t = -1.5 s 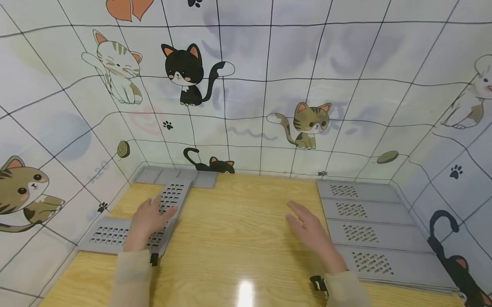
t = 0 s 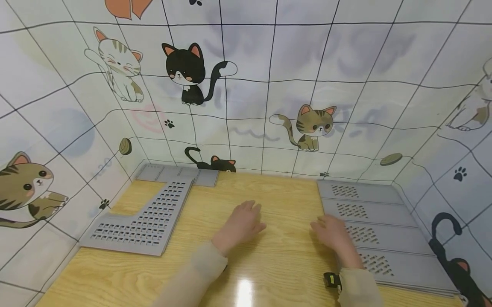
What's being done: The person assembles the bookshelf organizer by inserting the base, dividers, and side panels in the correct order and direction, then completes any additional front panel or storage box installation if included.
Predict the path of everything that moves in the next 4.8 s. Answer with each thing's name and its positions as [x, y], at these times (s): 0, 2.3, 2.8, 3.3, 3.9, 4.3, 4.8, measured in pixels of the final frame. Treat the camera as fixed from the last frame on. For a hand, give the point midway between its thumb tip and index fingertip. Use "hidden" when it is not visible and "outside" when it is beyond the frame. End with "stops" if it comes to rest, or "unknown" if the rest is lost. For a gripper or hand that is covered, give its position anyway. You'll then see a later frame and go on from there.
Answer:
gray base panel with vent slots: [377, 226] [347, 222] [355, 222] [330, 218] [286, 215] [279, 217] [285, 221]
left hand: [266, 216] [314, 236] [319, 232] [289, 223] [242, 220] [238, 222] [252, 228]

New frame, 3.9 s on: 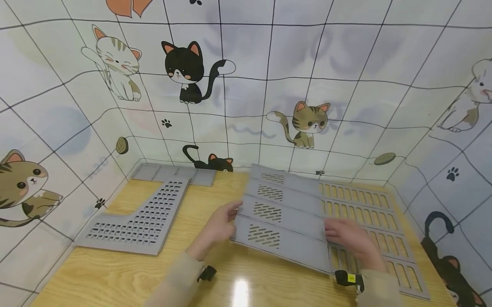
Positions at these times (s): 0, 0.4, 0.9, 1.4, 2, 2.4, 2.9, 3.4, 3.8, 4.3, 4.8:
gray base panel with vent slots: [284, 211] [277, 214] [282, 218] [282, 218] [282, 218] [282, 218] [282, 218] [279, 225] [280, 228] [277, 235] [276, 236]
gray L-shaped lattice divider: [148, 220] [148, 220] [148, 220] [148, 220] [148, 220] [148, 220] [149, 218] [149, 214] [176, 189] [200, 182] [209, 183]
left hand: [240, 216] [236, 219] [251, 225] [226, 209] [173, 206] [165, 209] [162, 207] [160, 197] [177, 181] [200, 176] [207, 178]
right hand: [329, 222] [317, 224] [328, 226] [323, 224] [321, 224] [323, 223] [313, 238] [312, 249] [314, 253] [322, 270] [307, 235]

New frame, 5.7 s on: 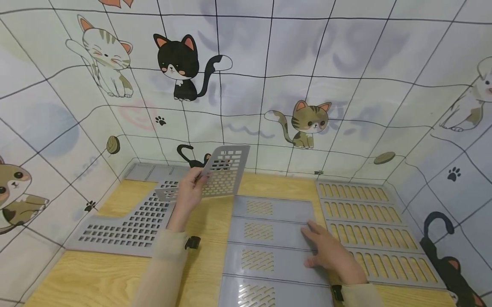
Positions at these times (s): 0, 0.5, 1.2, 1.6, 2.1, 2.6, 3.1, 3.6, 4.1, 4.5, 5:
gray L-shaped lattice divider: [215, 179] [215, 180] [213, 178] [213, 178] [213, 177] [225, 175] [227, 174] [227, 174] [227, 174] [228, 174] [243, 174]
left hand: [211, 175] [209, 174] [207, 173] [206, 172] [207, 171] [217, 169] [205, 175] [195, 177] [197, 175] [197, 175] [213, 178]
right hand: [306, 247] [306, 247] [306, 247] [307, 247] [306, 247] [307, 247] [315, 231] [316, 229] [315, 230] [317, 210] [315, 211]

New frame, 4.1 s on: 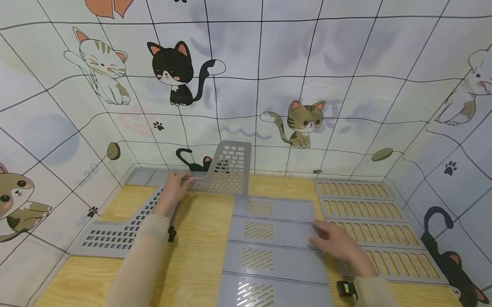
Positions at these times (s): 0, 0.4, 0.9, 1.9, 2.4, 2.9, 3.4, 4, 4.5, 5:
gray L-shaped lattice divider: [225, 176] [221, 177] [239, 175] [262, 180] [263, 180] [270, 181] [273, 182] [274, 179] [276, 180] [279, 173]
left hand: [196, 178] [196, 178] [212, 180] [232, 182] [239, 185] [246, 185] [250, 185] [237, 180] [237, 185] [220, 188]
right hand: [314, 229] [315, 209] [313, 210] [314, 209] [313, 209] [314, 210] [313, 213] [313, 211] [311, 212] [307, 225]

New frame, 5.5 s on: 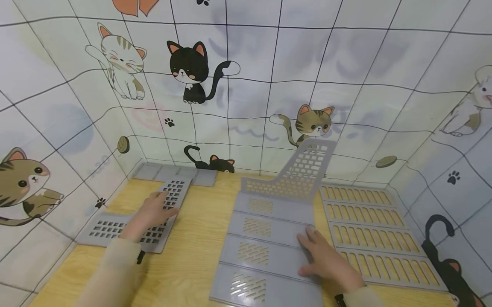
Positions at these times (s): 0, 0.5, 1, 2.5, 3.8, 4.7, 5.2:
gray base panel with vent slots: [270, 244] [274, 231] [275, 229] [275, 229] [275, 229] [275, 229] [274, 233]
gray L-shaped lattice divider: [151, 219] [152, 219] [151, 215] [217, 179] [220, 177] [222, 176] [218, 177]
left hand: [176, 201] [163, 211] [161, 202] [212, 173] [215, 171] [214, 171] [216, 175]
right hand: [301, 253] [303, 239] [304, 235] [307, 237] unknown

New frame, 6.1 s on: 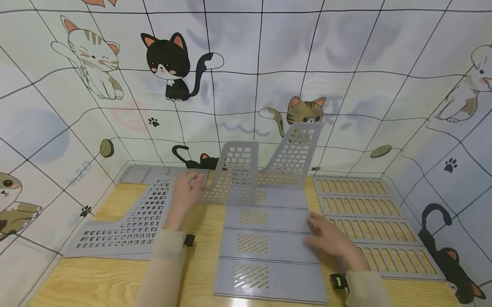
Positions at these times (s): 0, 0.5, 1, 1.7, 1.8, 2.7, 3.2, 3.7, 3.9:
gray L-shaped lattice divider: [231, 181] [232, 179] [244, 180] [275, 182] [280, 182] [291, 183] stops
left hand: [206, 179] [194, 181] [204, 185] [227, 190] [229, 190] [239, 191] [243, 190] [230, 187] [210, 186]
right hand: [308, 229] [312, 219] [311, 219] [312, 220] [312, 220] [311, 221] [310, 222] [306, 231] [302, 242]

